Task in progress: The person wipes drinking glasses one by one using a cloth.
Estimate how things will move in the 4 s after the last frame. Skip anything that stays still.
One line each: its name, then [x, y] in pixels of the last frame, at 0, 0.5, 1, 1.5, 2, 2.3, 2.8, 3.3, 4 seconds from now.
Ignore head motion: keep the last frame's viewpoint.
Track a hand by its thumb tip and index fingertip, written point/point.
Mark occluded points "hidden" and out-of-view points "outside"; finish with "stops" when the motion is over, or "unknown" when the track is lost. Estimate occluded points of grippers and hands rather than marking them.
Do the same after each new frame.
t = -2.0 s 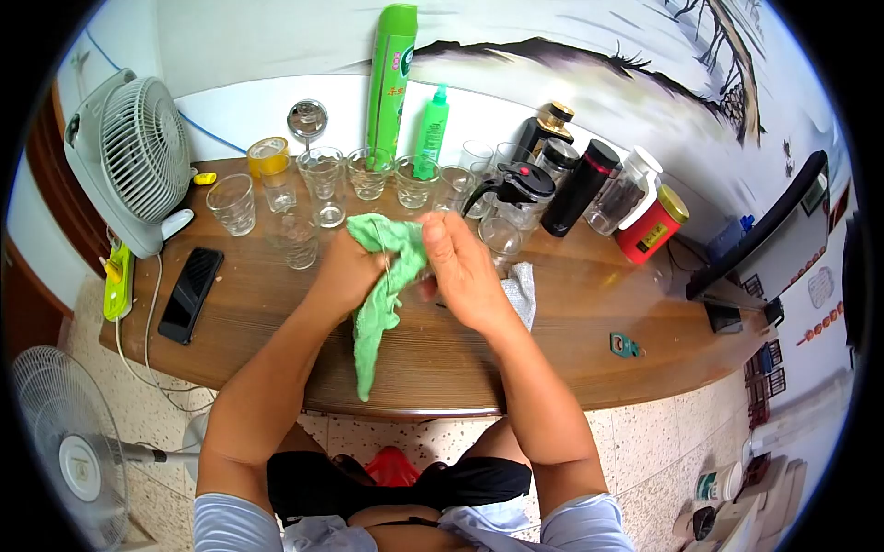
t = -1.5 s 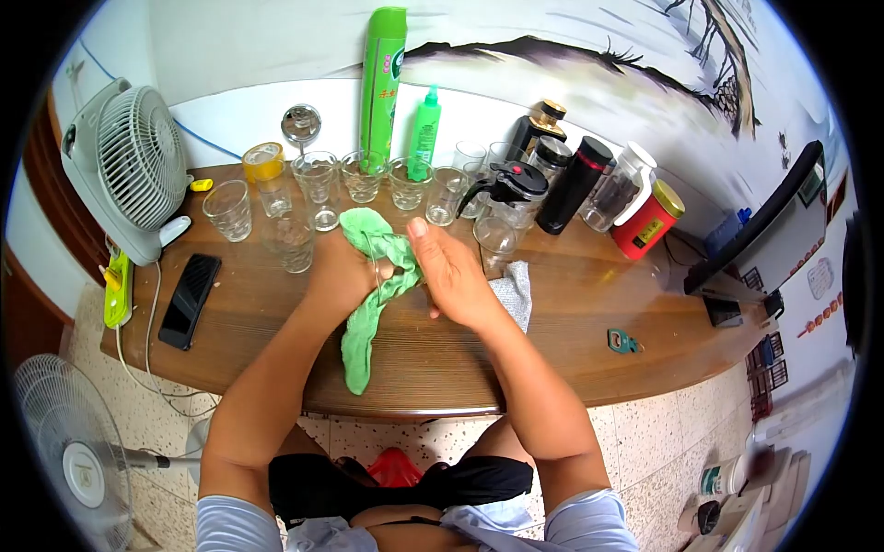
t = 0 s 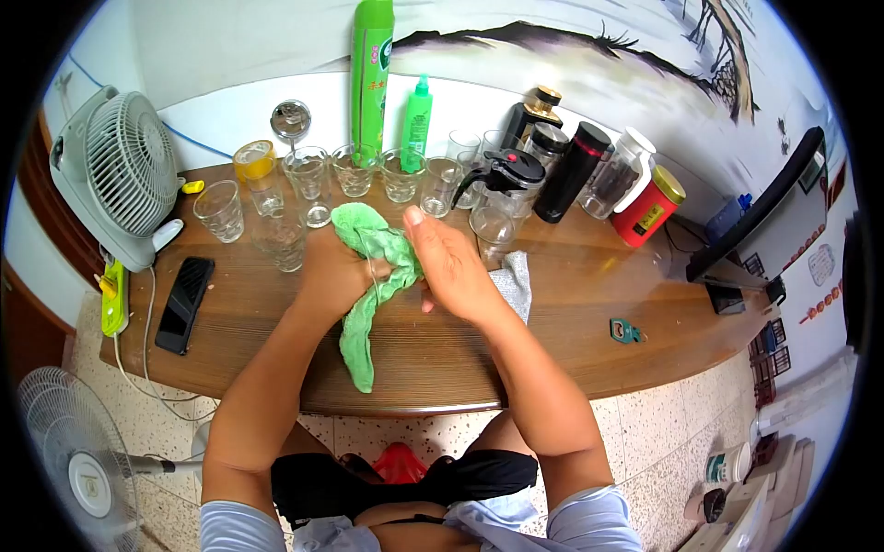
honeycomb-patterned glass: [394, 259] [398, 245] [398, 252] [395, 219] [387, 251] [408, 224] [398, 260] [407, 233] [400, 239]
left hand: [383, 254]/[378, 245] [391, 247]/[392, 241] [375, 242]/[385, 236] [345, 207]/[382, 198] [373, 229]/[381, 215] [369, 211]/[402, 208] [394, 229]/[418, 228] [400, 248]/[407, 226] [403, 240]/[409, 224]
right hand: [411, 212]/[407, 256] [405, 225]/[414, 220] [419, 209]/[419, 248] [383, 256]/[429, 197] [399, 285]/[389, 205] [389, 246]/[434, 198] [387, 253]/[407, 257] [415, 224]/[437, 247] [415, 220]/[429, 245]

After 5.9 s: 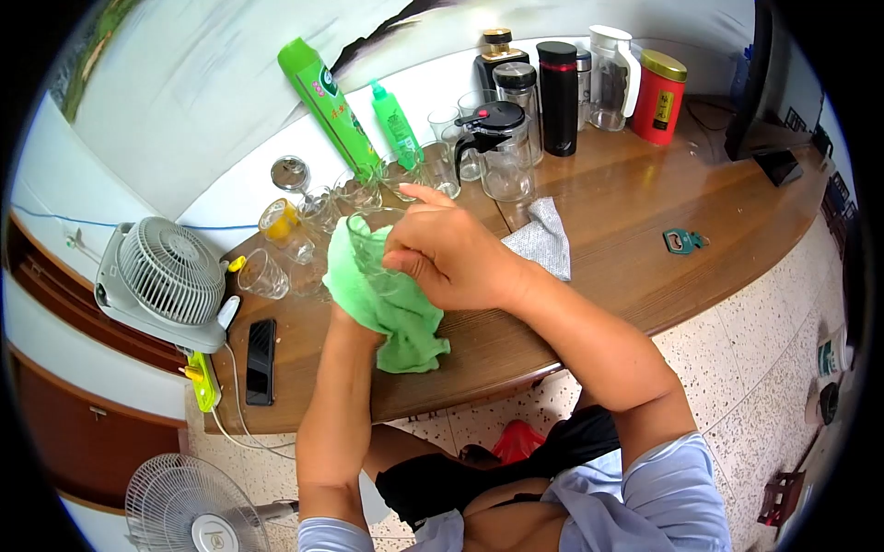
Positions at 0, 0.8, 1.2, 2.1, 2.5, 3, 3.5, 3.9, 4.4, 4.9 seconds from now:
green cloth: [387, 301] [389, 304] [401, 299] [406, 295] [386, 302] [416, 300] [418, 314] [412, 312] [411, 303] [422, 299]
honeycomb-patterned glass: [378, 255] [393, 259] [394, 262] [405, 251] [381, 265] [411, 248] [398, 276] [391, 287] [398, 274] [399, 264]
left hand: [374, 237]/[399, 219] [372, 241]/[405, 223] [359, 233]/[394, 223] [370, 231]/[402, 224] [346, 238]/[391, 229] [370, 226]/[414, 227] [342, 230]/[404, 223] [354, 235]/[404, 227] [342, 230]/[398, 222] [357, 228]/[399, 221]
right hand: [392, 258]/[401, 255] [387, 271]/[397, 259] [391, 271]/[381, 245] [408, 252]/[391, 237] [390, 296]/[388, 287] [405, 244]/[404, 235] [393, 282]/[395, 269] [393, 294]/[381, 270] [395, 279]/[385, 256] [393, 266]/[382, 230]

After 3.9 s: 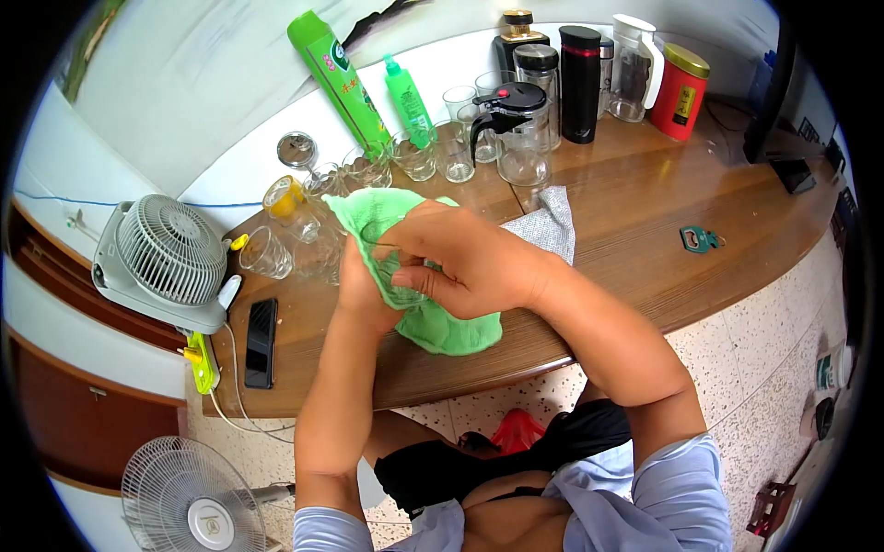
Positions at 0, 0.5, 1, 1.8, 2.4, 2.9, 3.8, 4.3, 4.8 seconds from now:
green cloth: [421, 297] [420, 287] [432, 284] [413, 279] [418, 282] [418, 282] [428, 291] [422, 288] [425, 299]
honeycomb-patterned glass: [401, 270] [407, 256] [409, 245] [394, 242] [385, 235] [378, 234] [416, 239] [423, 231] [416, 218]
left hand: [362, 214]/[416, 207] [350, 208]/[410, 201] [366, 207]/[411, 200] [339, 211]/[396, 191] [339, 207]/[403, 195] [327, 207]/[396, 199] [371, 205]/[418, 209] [383, 208]/[421, 199] [372, 216]/[414, 204]
right hand: [404, 278]/[391, 251] [406, 262]/[397, 237] [405, 248]/[394, 209] [409, 274]/[387, 202] [407, 245]/[397, 206] [404, 241]/[393, 199] [412, 251]/[390, 201] [410, 237]/[414, 207] [390, 266]/[401, 231]

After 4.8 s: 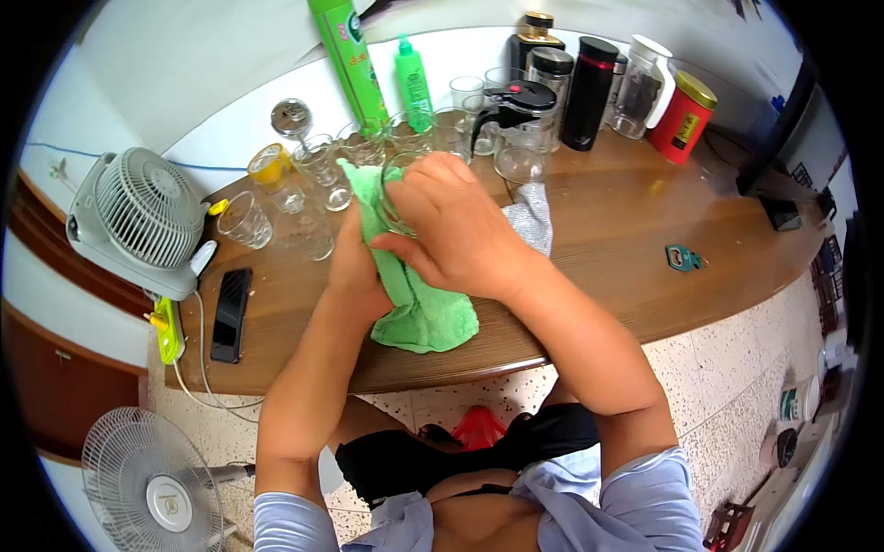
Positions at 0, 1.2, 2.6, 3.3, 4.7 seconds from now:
green cloth: [412, 283] [397, 286] [189, 275] [166, 317] [314, 226]
honeycomb-patterned glass: [407, 200] [503, 173] [411, 175] stops
wide clear glass tumbler: [305, 233] [305, 233] [167, 232] [129, 321] [361, 186]
small straight clear glass: [331, 186] [331, 186] [355, 158] hidden hidden
left hand: [367, 191]/[412, 184] [362, 184]/[427, 181] [130, 313]/[125, 242] [136, 351]/[119, 281] [254, 173]/[313, 148]
right hand: [384, 244]/[402, 208] [372, 252]/[388, 199] [374, 169]/[381, 170] [273, 197]/[254, 184] [306, 144]/[315, 108]

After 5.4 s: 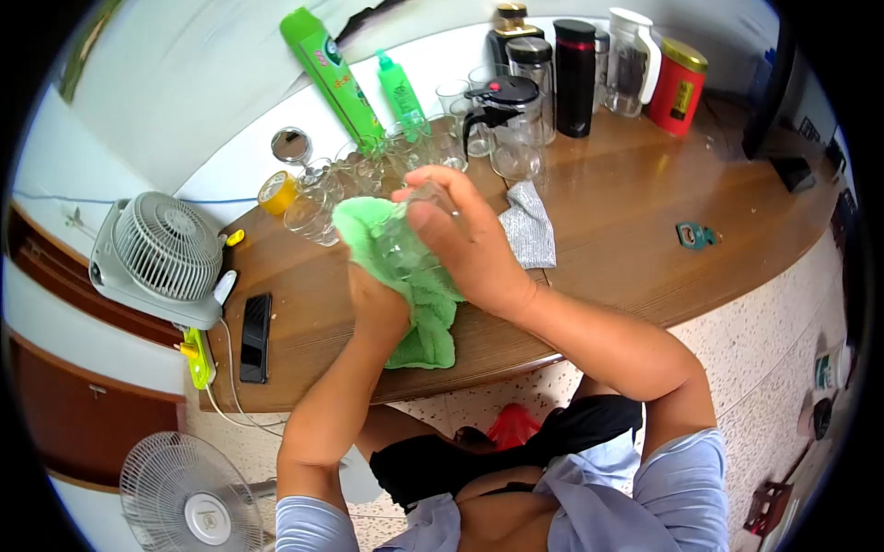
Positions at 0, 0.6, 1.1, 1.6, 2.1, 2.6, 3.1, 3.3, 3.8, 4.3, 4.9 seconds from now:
green cloth: [403, 283] [428, 311] [419, 309] [408, 307] [421, 273] [376, 305] [383, 303] [368, 303] [382, 300] [400, 303] [397, 295]
wide clear glass tumbler: [414, 235] [421, 247] [413, 273] [407, 256] [439, 232] [398, 267] [390, 250] [381, 260] [399, 269] [412, 263] [405, 262]
left hand: [361, 232]/[399, 209] [352, 221]/[425, 201] [337, 235]/[405, 209] [333, 209]/[402, 221] [397, 197]/[437, 183] [317, 222]/[441, 219] [319, 218]/[406, 221] [297, 230]/[404, 211] [318, 250]/[431, 212] [362, 247]/[425, 218] [357, 226]/[406, 198]
right hand: [411, 213]/[408, 180] [400, 276]/[392, 202] [406, 300]/[402, 232] [401, 284]/[411, 267] [429, 245]/[416, 212] [402, 318]/[413, 285] [401, 284]/[376, 256] [408, 291]/[383, 258] [411, 321]/[414, 276] [402, 307]/[391, 249] [404, 301]/[376, 219]

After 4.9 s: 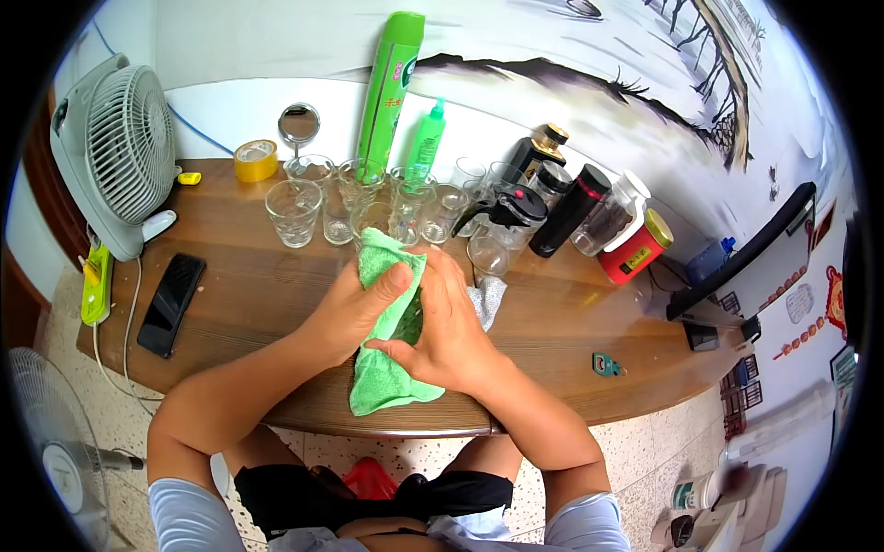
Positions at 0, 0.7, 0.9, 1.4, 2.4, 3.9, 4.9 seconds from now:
left hand: [397, 264]/[420, 252] [390, 263]/[424, 251] [359, 258]/[429, 253] [376, 274]/[431, 257] [413, 306]/[428, 248] [412, 289]/[427, 249] [408, 272]/[429, 247]
right hand: [379, 344]/[402, 262] [387, 342]/[405, 262] [384, 353]/[412, 279] [386, 344]/[405, 274] [395, 332]/[421, 263] [382, 331]/[401, 259] [392, 323]/[416, 247]

